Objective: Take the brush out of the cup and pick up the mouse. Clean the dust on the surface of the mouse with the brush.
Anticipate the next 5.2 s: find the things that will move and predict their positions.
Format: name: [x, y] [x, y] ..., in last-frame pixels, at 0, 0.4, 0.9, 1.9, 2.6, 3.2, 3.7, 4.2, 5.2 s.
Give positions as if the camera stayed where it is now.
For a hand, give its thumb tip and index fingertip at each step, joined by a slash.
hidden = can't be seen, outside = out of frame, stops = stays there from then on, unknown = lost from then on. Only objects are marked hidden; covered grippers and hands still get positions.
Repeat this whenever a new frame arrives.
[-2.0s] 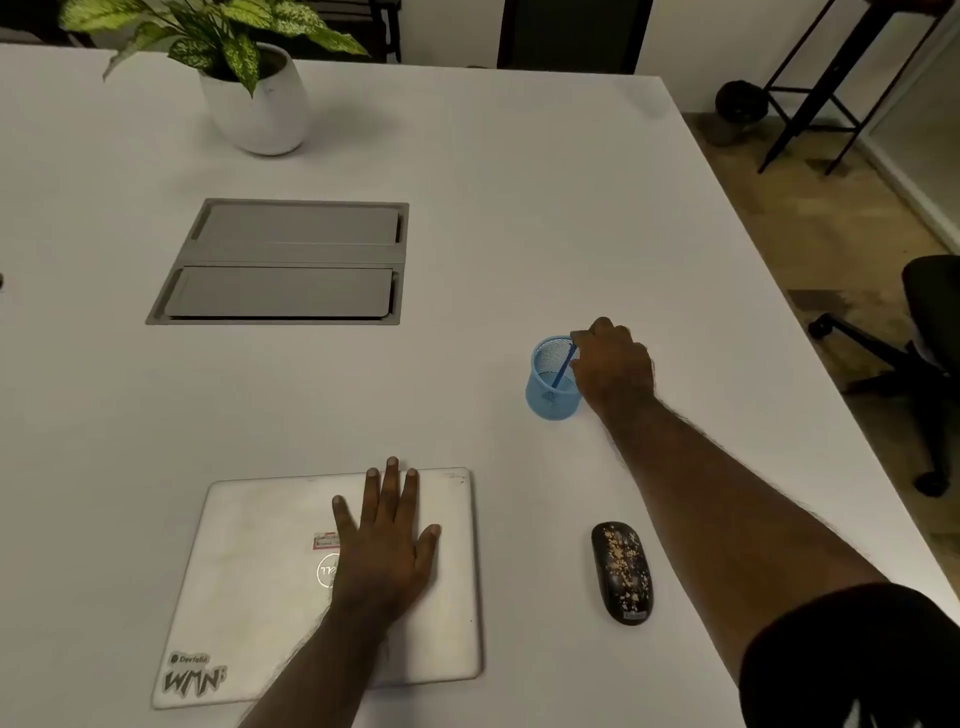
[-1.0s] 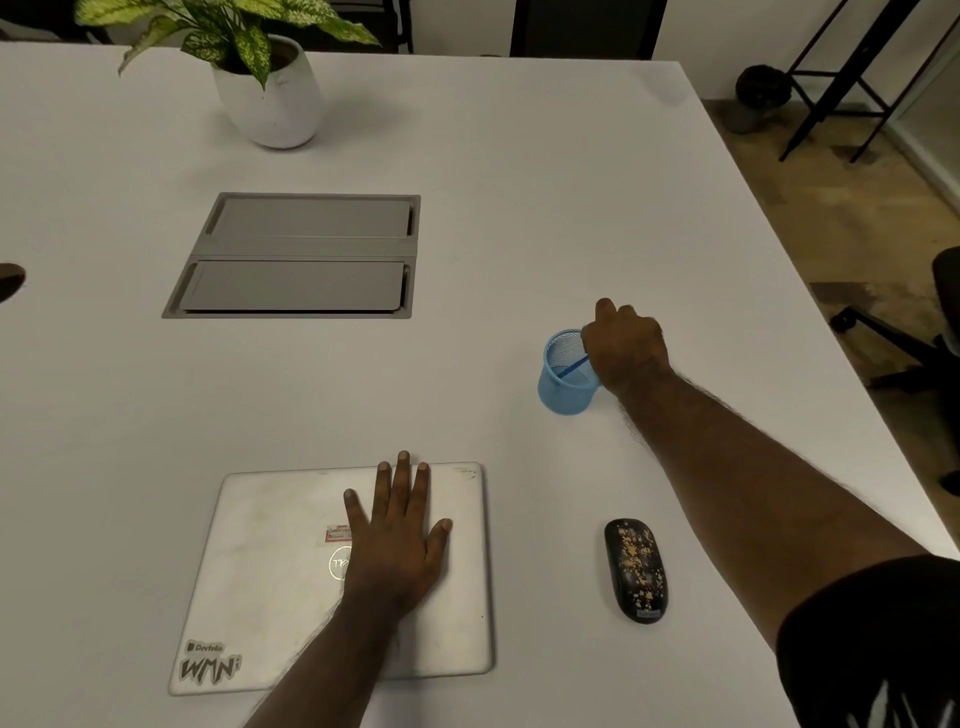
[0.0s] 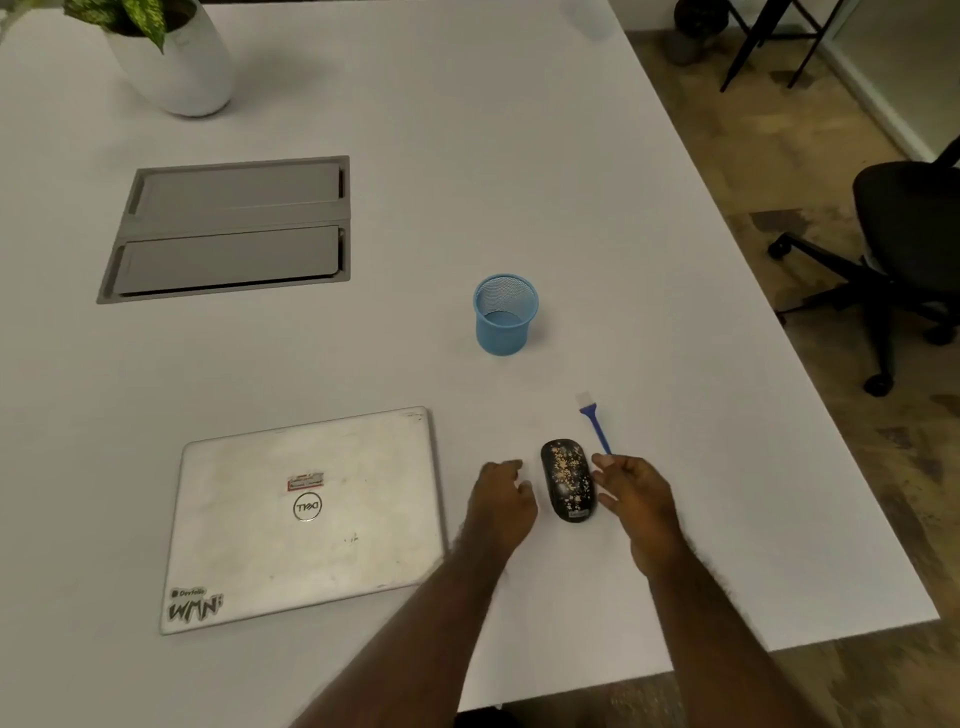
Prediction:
small blue brush: [598, 429] [597, 442] [634, 451] outside outside outside hidden hidden outside
black computer mouse: [569, 479] [567, 480] [598, 490] outside outside outside outside outside outside
left hand: [523, 482]/[519, 462] [542, 487]/[553, 479] [579, 493]/[587, 484] outside outside outside outside outside outside
right hand: [601, 462]/[598, 462] [601, 470]/[594, 471] [639, 486]/[631, 483] outside outside unknown

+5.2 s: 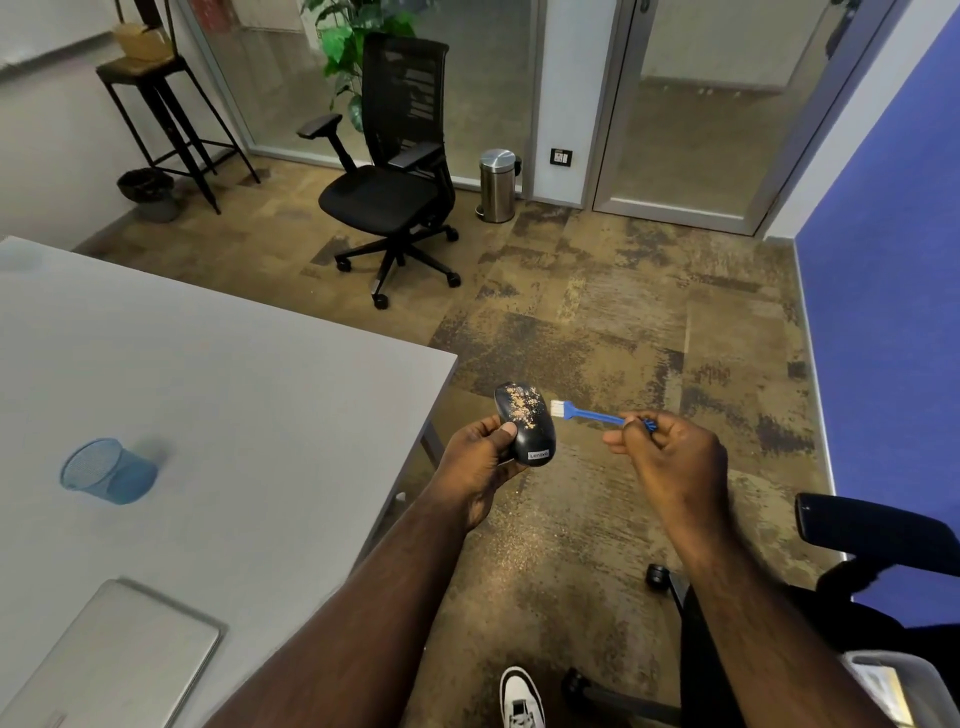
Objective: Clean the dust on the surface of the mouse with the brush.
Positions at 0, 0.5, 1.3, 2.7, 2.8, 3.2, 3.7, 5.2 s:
black computer mouse: [526, 423] [530, 429] [532, 431] [541, 440] [541, 440] [539, 443] [543, 449] [548, 459]
left hand: [512, 427]/[533, 421] [518, 434]/[537, 427] [519, 435]/[541, 427] [527, 445]/[545, 438] [526, 444]/[545, 437] [525, 445]/[543, 438] [529, 450]/[545, 444] [535, 458]/[547, 454]
right hand: [627, 423]/[616, 421] [617, 430]/[608, 422] [623, 409]/[613, 407] [631, 402]/[621, 401] [629, 400]/[620, 398] [606, 414]/[595, 417] [626, 420]/[613, 418] [608, 417]/[600, 415]

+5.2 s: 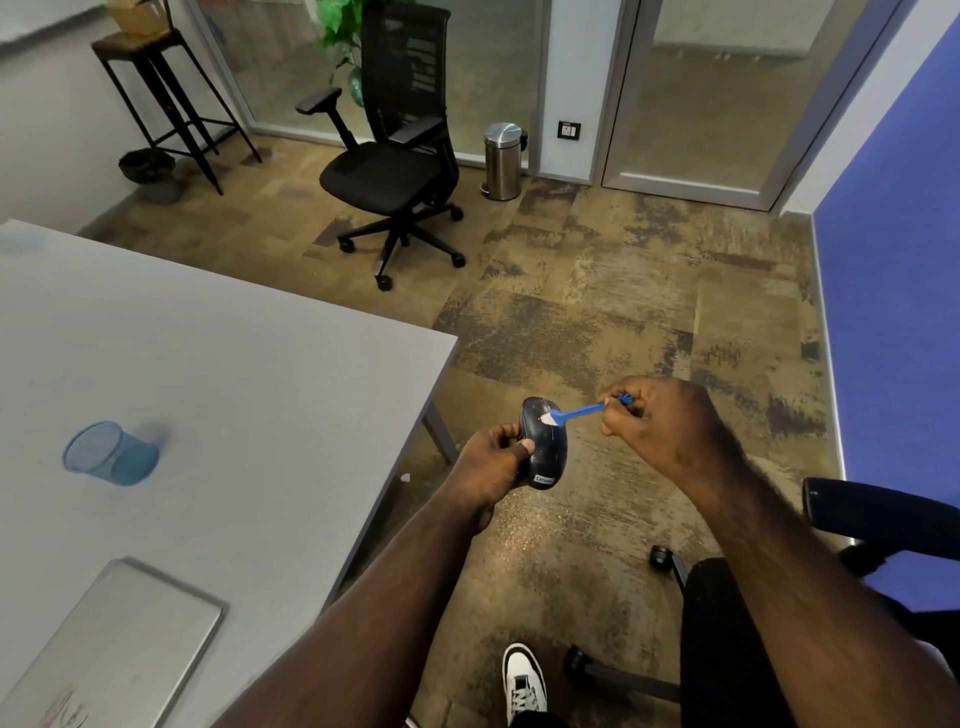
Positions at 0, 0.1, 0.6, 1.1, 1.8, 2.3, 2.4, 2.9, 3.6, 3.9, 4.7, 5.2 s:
small blue brush: [583, 410] [592, 393] [598, 391] [592, 386] [590, 411] [601, 397] [591, 417] [585, 407] [590, 397] [597, 418] [589, 429] [598, 411]
black computer mouse: [545, 443] [548, 440] [546, 436] [549, 435] [546, 437] [541, 432] [541, 430] [544, 433] [547, 433] [538, 424] [530, 414] [528, 414]
left hand: [531, 443]/[544, 438] [533, 442]/[548, 436] [531, 438]/[546, 435] [535, 438]/[550, 433] [531, 438]/[547, 436] [527, 435]/[545, 429] [527, 433]/[545, 427] [529, 434]/[549, 430] [534, 439]/[549, 431] [526, 430]/[541, 422] [519, 421]/[540, 414] [512, 421]/[529, 411]
right hand: [606, 401]/[598, 398] [613, 391]/[604, 389] [618, 388]/[609, 388] [618, 379]/[607, 380] [616, 407]/[604, 403] [627, 400]/[615, 395] [620, 411]/[607, 409] [613, 401]/[603, 408] [618, 390]/[606, 399] [632, 404]/[622, 410] [626, 423]/[616, 426] [633, 408]/[621, 408]

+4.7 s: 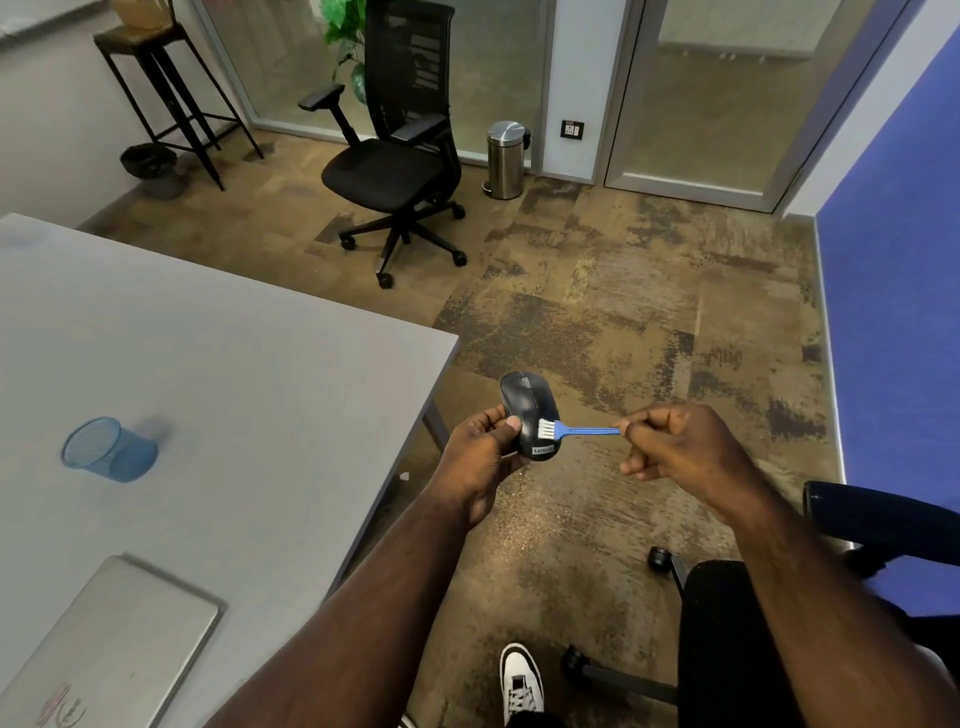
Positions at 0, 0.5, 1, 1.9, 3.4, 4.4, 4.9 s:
small blue brush: [590, 431] [599, 413] [583, 441] [599, 419] [598, 396] stops
left hand: [520, 422]/[541, 415] [513, 422]/[530, 413] [516, 423]/[533, 412] [518, 420]/[533, 409] [541, 450]/[533, 414] stops
right hand: [627, 426]/[617, 429] [634, 410]/[622, 411] [611, 434]/[599, 429] [632, 414]/[622, 413] [624, 392]/[610, 395] [626, 384]/[618, 386] [621, 385]/[611, 390]

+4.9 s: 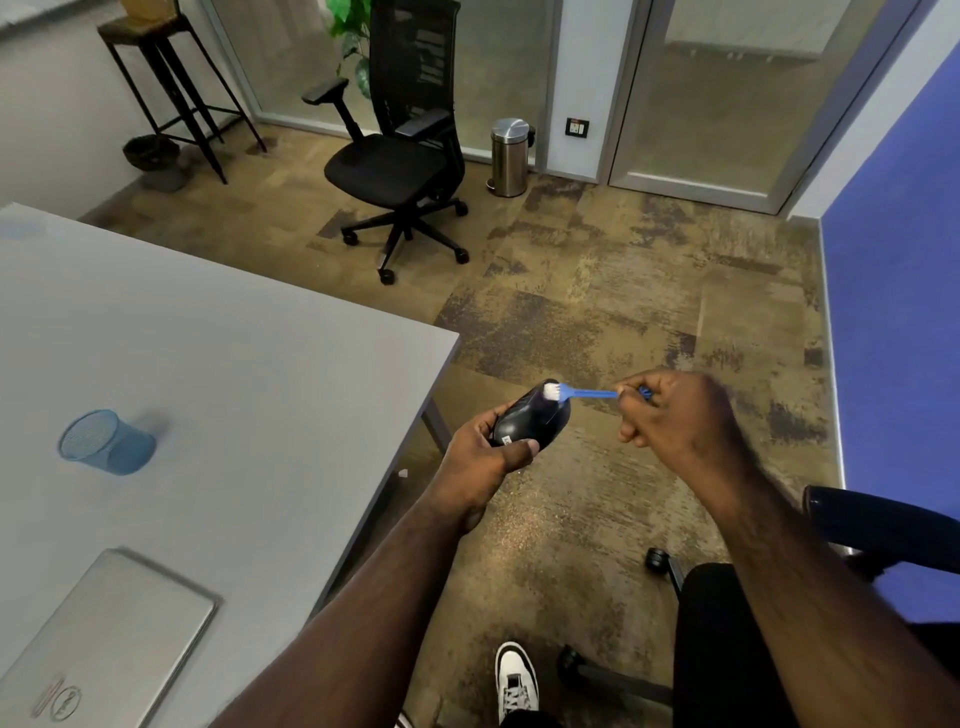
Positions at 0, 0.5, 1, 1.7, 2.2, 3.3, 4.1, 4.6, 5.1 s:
small blue brush: [594, 393] [587, 399] [583, 400] [581, 408] [573, 406] [588, 385] [588, 386] [589, 383] [583, 376]
left hand: [537, 453]/[536, 411] [519, 431]/[518, 417] [519, 430]/[523, 424] [511, 422]/[526, 423] [508, 414]/[526, 414] [524, 429]/[530, 408] [525, 431]/[528, 404] [520, 432]/[523, 401] [516, 432]/[518, 400]
right hand: [622, 387]/[611, 391] [616, 396]/[603, 392] [610, 401]/[597, 399] [610, 411]/[595, 402] [607, 404]/[594, 396] [616, 381]/[605, 378] [618, 375]/[606, 372] [619, 369]/[607, 367] [613, 363]/[602, 362]

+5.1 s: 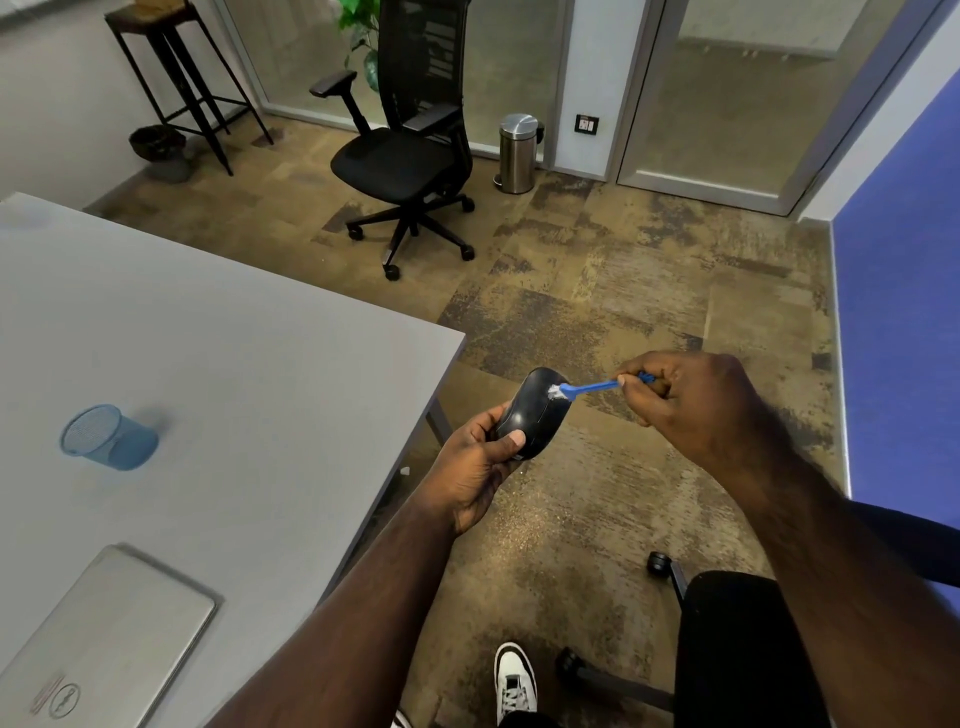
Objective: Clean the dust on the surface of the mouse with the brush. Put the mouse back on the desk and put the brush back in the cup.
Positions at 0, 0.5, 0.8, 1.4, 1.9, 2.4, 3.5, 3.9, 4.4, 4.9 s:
small blue brush: [595, 386] [602, 381] [598, 388] [602, 373] [571, 398] [598, 382] [506, 385] [488, 371] [325, 395] [155, 459]
black computer mouse: [534, 411] [539, 414] [536, 412] [538, 415] [533, 418] [513, 408] [462, 414] [437, 416] [264, 472] [160, 510]
left hand: [524, 439]/[527, 406] [530, 441]/[534, 408] [526, 437]/[531, 406] [530, 441]/[533, 410] [530, 444]/[530, 411] [504, 421]/[516, 415] [457, 431]/[462, 413] [434, 439]/[439, 421] [264, 486]/[270, 477] [161, 521]/[156, 515]
right hand: [627, 374]/[615, 372] [627, 374]/[616, 373] [627, 375]/[616, 374] [631, 364]/[621, 365] [601, 385]/[590, 385] [626, 376]/[616, 378] [534, 374]/[524, 377] [508, 357]/[507, 362] [354, 408]/[340, 415] [191, 466]/[171, 476]

